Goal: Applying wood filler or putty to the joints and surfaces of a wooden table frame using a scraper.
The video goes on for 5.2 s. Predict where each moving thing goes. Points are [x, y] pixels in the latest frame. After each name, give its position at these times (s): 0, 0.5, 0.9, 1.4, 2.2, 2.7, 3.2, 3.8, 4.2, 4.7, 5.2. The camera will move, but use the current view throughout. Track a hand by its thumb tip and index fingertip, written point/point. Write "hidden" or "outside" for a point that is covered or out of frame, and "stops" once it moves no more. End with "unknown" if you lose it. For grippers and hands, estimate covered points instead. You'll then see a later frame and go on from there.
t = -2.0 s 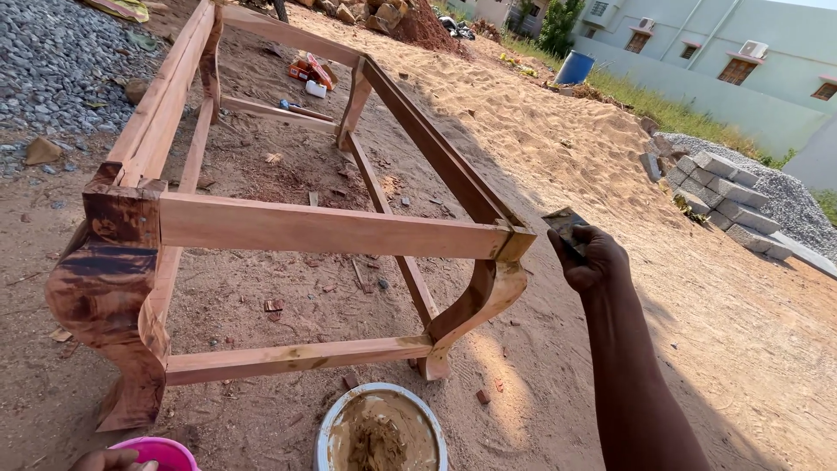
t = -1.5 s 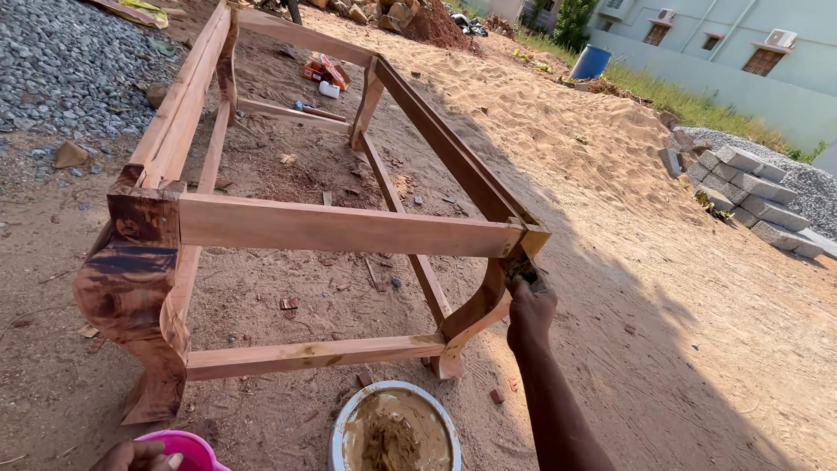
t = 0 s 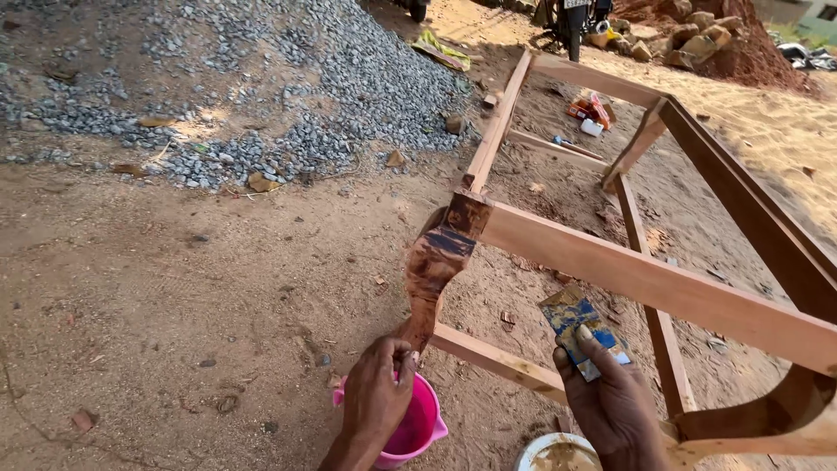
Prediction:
blue putty-stained metal scraper: [582, 332] [523, 186] [510, 188] [495, 195] [484, 199] [478, 177] [503, 198] [497, 196] [528, 205] [528, 184] [486, 170]
left hand: [409, 356]/[403, 351] [411, 262]/[404, 253] [406, 276]/[395, 269] [409, 282]/[399, 274] [397, 278]/[387, 270] [398, 280]/[386, 272] [397, 283]/[387, 272] stops
right hand: [591, 333]/[585, 331] [530, 199]/[523, 187] [514, 200]/[504, 193] [505, 198]/[478, 190] [499, 205]/[471, 194] [494, 179]/[469, 176] [510, 199]/[482, 195] [501, 199]/[477, 190] [531, 205]/[503, 199] [523, 196]/[505, 186] [497, 177]/[483, 171]

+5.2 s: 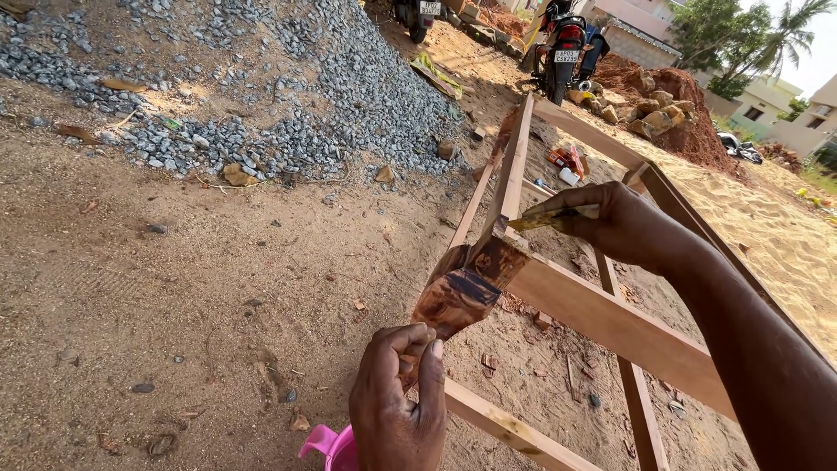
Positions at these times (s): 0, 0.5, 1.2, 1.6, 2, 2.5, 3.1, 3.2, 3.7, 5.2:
blue putty-stained metal scraper: [543, 218] [590, 229] [558, 250] [592, 259] [583, 295] [544, 317] [517, 289] [510, 282] [477, 256] [466, 248]
left hand: [433, 349]/[421, 334] [436, 347]/[425, 334] [438, 348]/[426, 335] [439, 349]/[427, 335] [437, 351]/[426, 336] [416, 345]/[407, 330] [355, 329]/[346, 318] [348, 328]/[339, 319] [329, 328]/[323, 319] [340, 337]/[332, 323]
right hand: [556, 228]/[537, 218] [593, 240]/[585, 228] [558, 262]/[527, 241] [597, 270]/[561, 252] [583, 313]/[579, 298] [542, 322]/[534, 316] [509, 290]/[502, 279] [501, 278]/[494, 275] [456, 256]/[485, 259] [428, 259]/[469, 249]

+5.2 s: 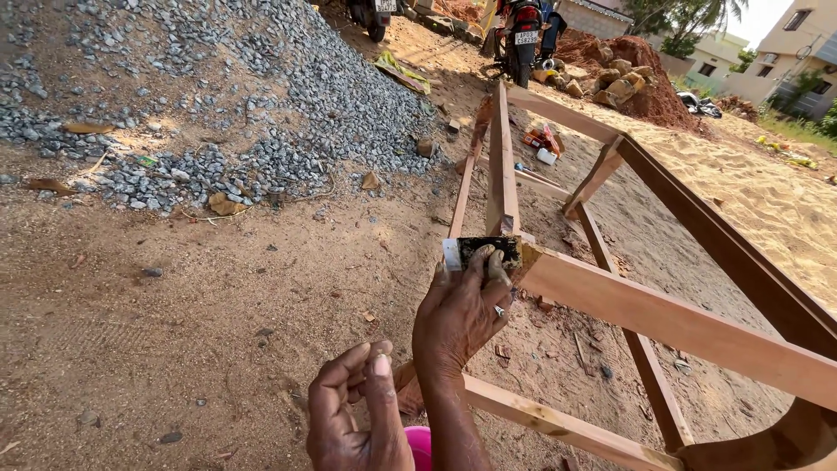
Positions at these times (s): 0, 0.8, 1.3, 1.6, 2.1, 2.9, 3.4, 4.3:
blue putty-stained metal scraper: [480, 254] [484, 248] [484, 250] [484, 253] [444, 294] [547, 302] [507, 271] [496, 273]
left hand: [379, 366]/[367, 353] [494, 245]/[471, 240] [487, 246]/[463, 239] [464, 247]/[452, 231] [440, 277]/[431, 281] [493, 213]/[470, 233] [525, 198]/[517, 205] [516, 185]/[511, 215]
right hand: [444, 271]/[483, 254] [468, 285]/[500, 249] [466, 289]/[492, 254] [466, 290]/[487, 258] [441, 368]/[487, 314] [544, 311]/[553, 291] [501, 288]/[519, 262] [493, 292]/[507, 267]

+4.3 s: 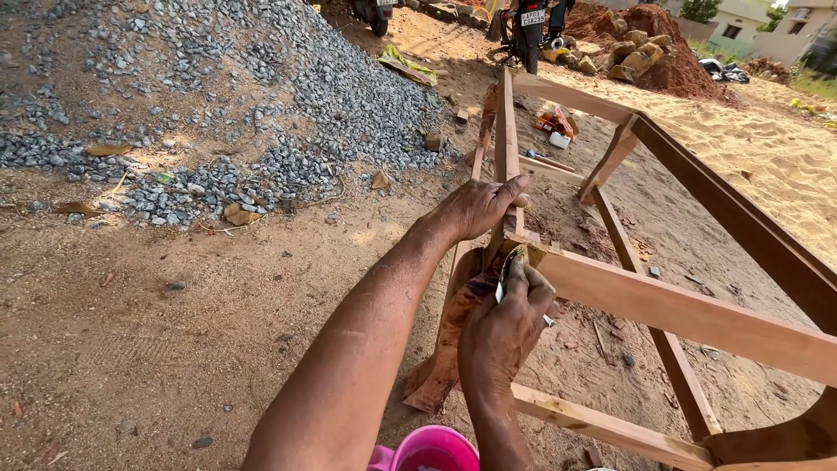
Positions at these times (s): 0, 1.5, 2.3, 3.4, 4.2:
blue putty-stained metal scraper: [507, 272] [549, 234] [584, 287] [490, 267] [489, 274]
left hand: [524, 179]/[521, 209] [515, 178]/[518, 209] [509, 176]/[520, 203] [504, 180]/[518, 200] [499, 177]/[514, 194]
right hand: [505, 292]/[518, 265] [549, 244]/[519, 238] [586, 297]/[578, 296] [475, 275]/[482, 268] [496, 299]/[506, 258]

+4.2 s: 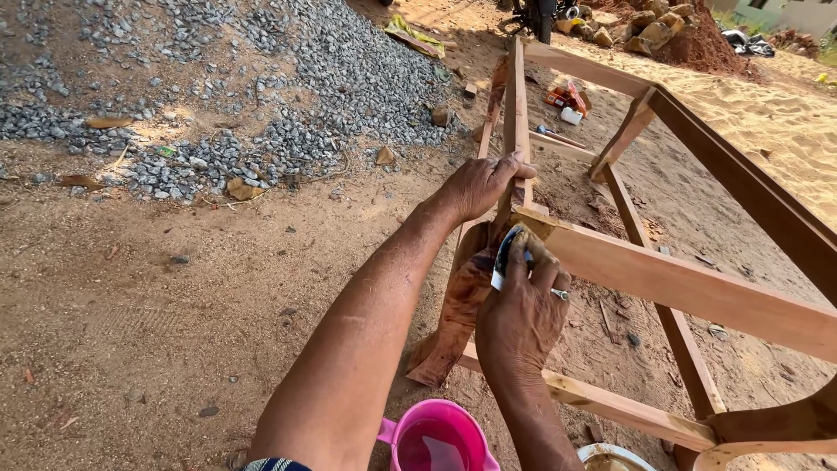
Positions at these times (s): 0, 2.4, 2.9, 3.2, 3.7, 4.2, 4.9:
blue putty-stained metal scraper: [505, 255] outside [613, 440] [561, 335] [500, 287] [491, 269] [488, 265]
left hand: [517, 152]/[531, 172] [548, 195]/[541, 210] [532, 156]/[523, 179] [531, 152]/[527, 171] [522, 148]/[523, 171] stops
right hand: [511, 281]/[523, 238] outside [620, 441]/[614, 428] [577, 337]/[561, 335] [520, 290]/[503, 287] [516, 263]/[494, 252] [476, 267]/[462, 264]

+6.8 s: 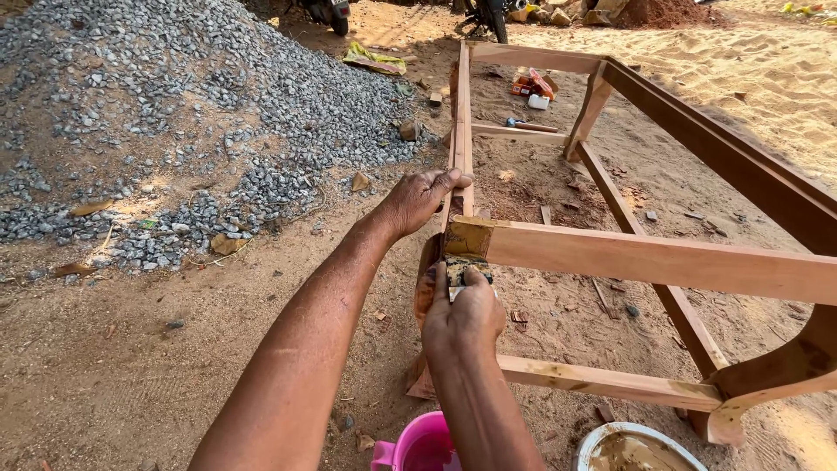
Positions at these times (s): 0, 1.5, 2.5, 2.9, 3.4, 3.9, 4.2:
blue putty-stained metal scraper: [467, 277] [474, 255] [477, 252] [455, 291] [498, 267] [535, 270] [513, 264]
left hand: [458, 170]/[465, 184] [455, 172]/[467, 186] [384, 204]/[400, 203] [308, 260]/[329, 250] [321, 329]/[343, 296] [364, 342]/[382, 314] [366, 345]/[383, 314]
right hand: [473, 272]/[460, 274] [487, 264]/[471, 258] [463, 264]/[478, 246] [453, 297]/[451, 273] [488, 272]/[495, 259] [521, 276]/[514, 267] [510, 267]/[516, 248]

